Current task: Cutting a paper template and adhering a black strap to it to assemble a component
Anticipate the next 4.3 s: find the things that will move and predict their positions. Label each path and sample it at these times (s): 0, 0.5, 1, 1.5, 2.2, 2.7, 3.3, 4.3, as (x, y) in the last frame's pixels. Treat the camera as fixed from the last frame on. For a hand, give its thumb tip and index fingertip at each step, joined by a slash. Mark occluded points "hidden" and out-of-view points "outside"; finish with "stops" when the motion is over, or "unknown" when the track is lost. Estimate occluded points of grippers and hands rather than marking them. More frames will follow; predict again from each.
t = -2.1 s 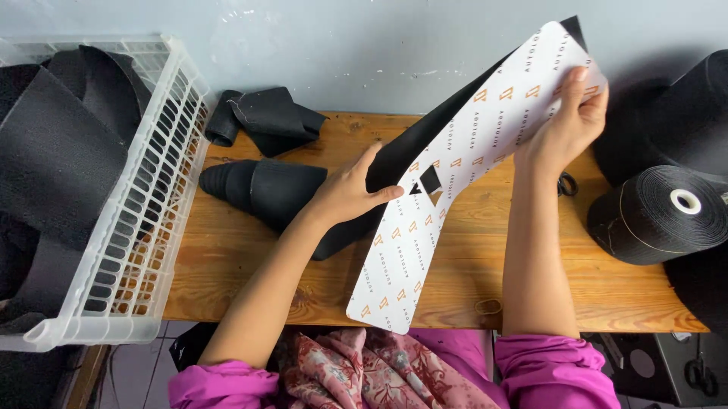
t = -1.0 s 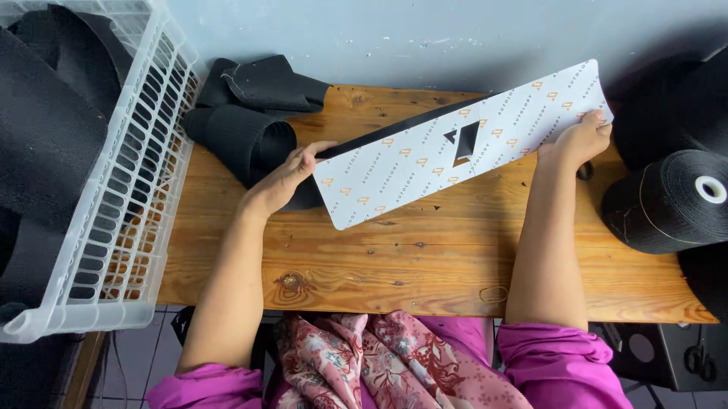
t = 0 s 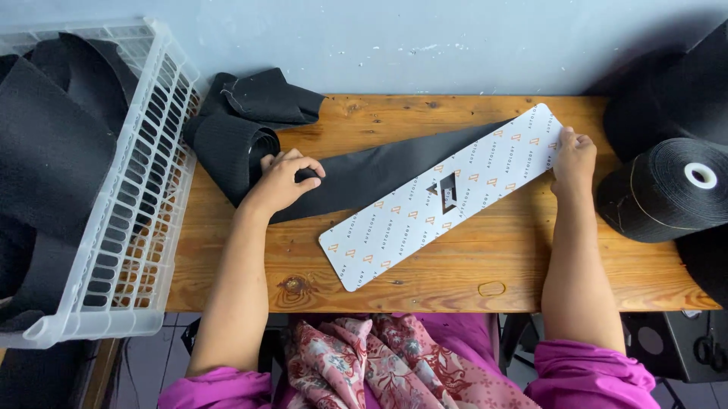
white printed paper template: (441, 195) (438, 185) (476, 174) (444, 152) (416, 166) stops
left hand: (317, 182)/(321, 178) (330, 191)/(326, 177) (331, 188)/(325, 173) (318, 165)/(306, 165) (299, 160)/(316, 161) (317, 177)/(316, 173) (305, 165)/(307, 163) (306, 166)/(306, 162)
right hand: (570, 126)/(564, 141) (571, 125)/(566, 135) (627, 108)/(613, 120) (600, 110)/(586, 119) (541, 133)/(552, 139) (536, 139)/(545, 142) (550, 159)/(536, 142) (541, 144)/(542, 153)

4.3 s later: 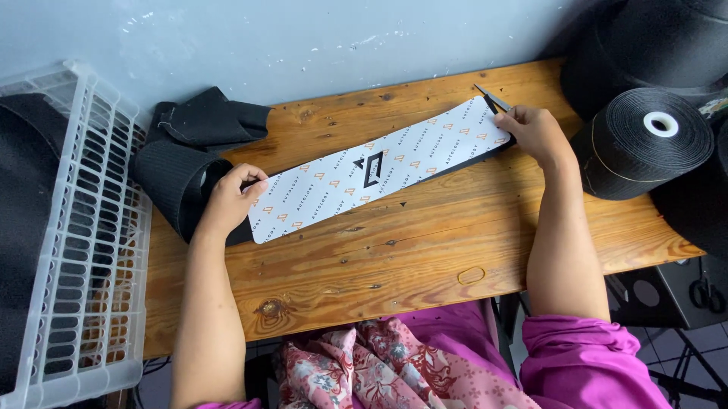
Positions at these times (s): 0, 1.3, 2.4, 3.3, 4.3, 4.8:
white printed paper template: (379, 167) (373, 175) (374, 175) (372, 177) (378, 173) (398, 164)
left hand: (266, 183)/(266, 179) (259, 188)/(259, 184) (263, 187)/(261, 182) (257, 189)/(258, 183) (266, 190)/(266, 182) (283, 188)/(283, 186)
right hand: (499, 119)/(503, 127) (494, 134)/(495, 135) (492, 141)/(496, 127) (490, 143)/(494, 136) (495, 129)/(498, 124) (515, 115)/(519, 110)

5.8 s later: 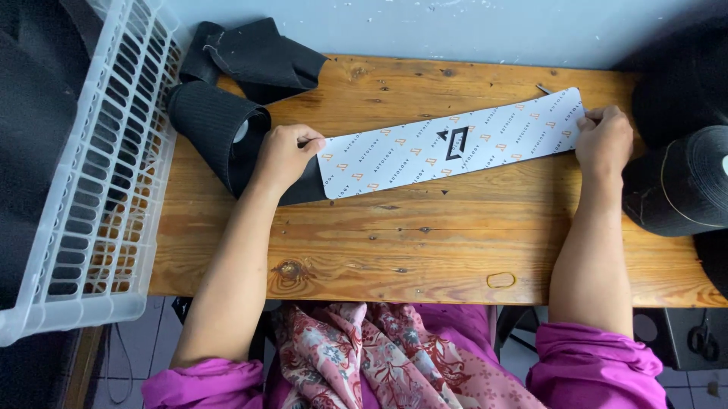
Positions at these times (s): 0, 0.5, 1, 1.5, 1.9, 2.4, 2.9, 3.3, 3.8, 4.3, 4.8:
white printed paper template: (452, 144) (451, 145) (455, 143) (452, 142) (451, 143) (476, 139) (453, 140) (456, 144) stops
black strap roll with unrolled end: (222, 134) (221, 134) (231, 137) (232, 142) (230, 141) (239, 139) stops
left hand: (322, 141)/(324, 143) (323, 143)/(324, 139) (330, 154)/(351, 140) (384, 176)/(388, 142) (390, 182)/(405, 152) (395, 183)/(398, 158) (396, 182)/(406, 153) stops
right hand: (583, 120)/(590, 117) (582, 117)/(589, 115) (578, 116)/(588, 112) (582, 118)/(587, 118) (581, 123)/(584, 121) (388, 159)/(399, 127) (432, 146)/(446, 116) (534, 122)/(559, 105) (536, 135)/(587, 120) (538, 136)/(587, 119) (536, 136)/(557, 117)

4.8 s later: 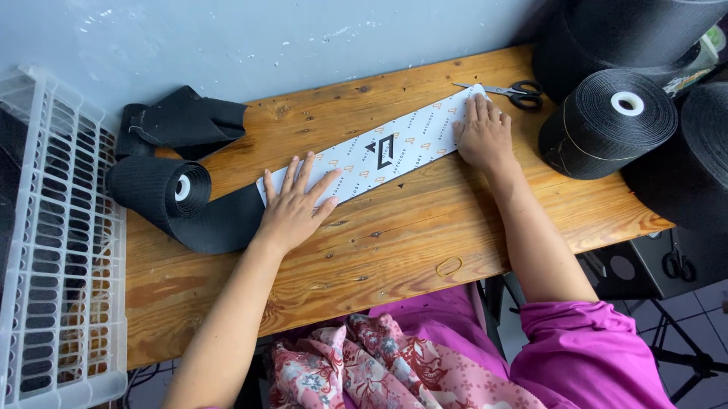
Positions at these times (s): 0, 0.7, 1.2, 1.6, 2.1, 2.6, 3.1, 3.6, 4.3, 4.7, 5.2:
left hand: (335, 200)/(338, 173) (334, 200)/(338, 172) (333, 202)/(337, 175) (338, 204)/(335, 176) (337, 204)/(335, 176) (337, 200)/(334, 174) (337, 202)/(335, 174) (334, 207)/(322, 167) (273, 235)/(252, 186) (288, 239)/(255, 173) (284, 238)/(260, 178)
right hand: (456, 123)/(469, 101) (442, 121)/(469, 102) (443, 129)/(473, 107) (442, 128)/(473, 105) (443, 126)/(474, 105) (443, 127)/(474, 105) (417, 136)/(448, 100) (321, 193)/(326, 159) stops

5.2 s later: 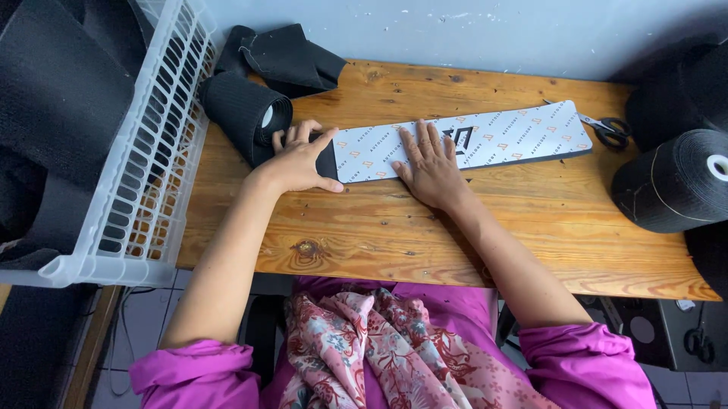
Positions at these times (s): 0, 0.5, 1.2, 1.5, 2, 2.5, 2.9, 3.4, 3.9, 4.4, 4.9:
white printed paper template: (463, 142) (465, 141) (464, 141) (445, 142) (458, 143) stops
left hand: (342, 192)/(336, 130) (364, 188)/(351, 146) (365, 178)/(355, 142) stops
right hand: (393, 162)/(403, 131) (393, 162)/(402, 131) (392, 162)/(402, 132) (429, 148)/(448, 124) (508, 142)/(516, 121) (564, 147)/(560, 131) (559, 153)/(561, 132) (560, 154)/(563, 135) (559, 155)/(561, 133) (567, 141)/(578, 128) (559, 141)/(585, 130)

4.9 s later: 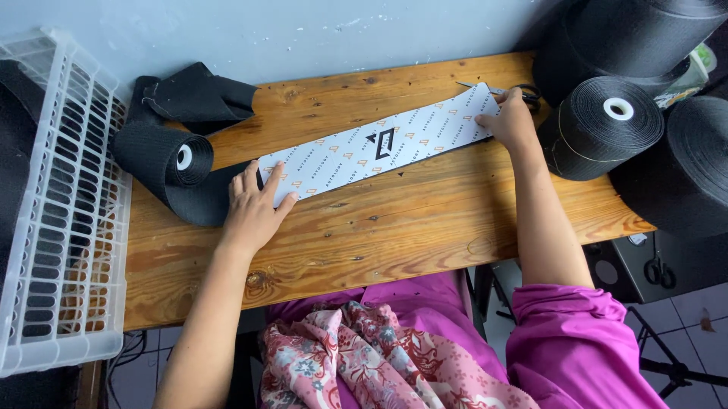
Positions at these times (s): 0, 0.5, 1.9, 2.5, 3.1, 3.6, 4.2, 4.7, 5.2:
right hand: (479, 116)/(500, 101) (482, 114)/(506, 94) (355, 157)/(359, 125) (454, 125)/(482, 106) (454, 123)/(483, 105) (455, 125)/(485, 106) (455, 125)/(485, 106) (485, 125)/(491, 101) (485, 125)/(496, 108)

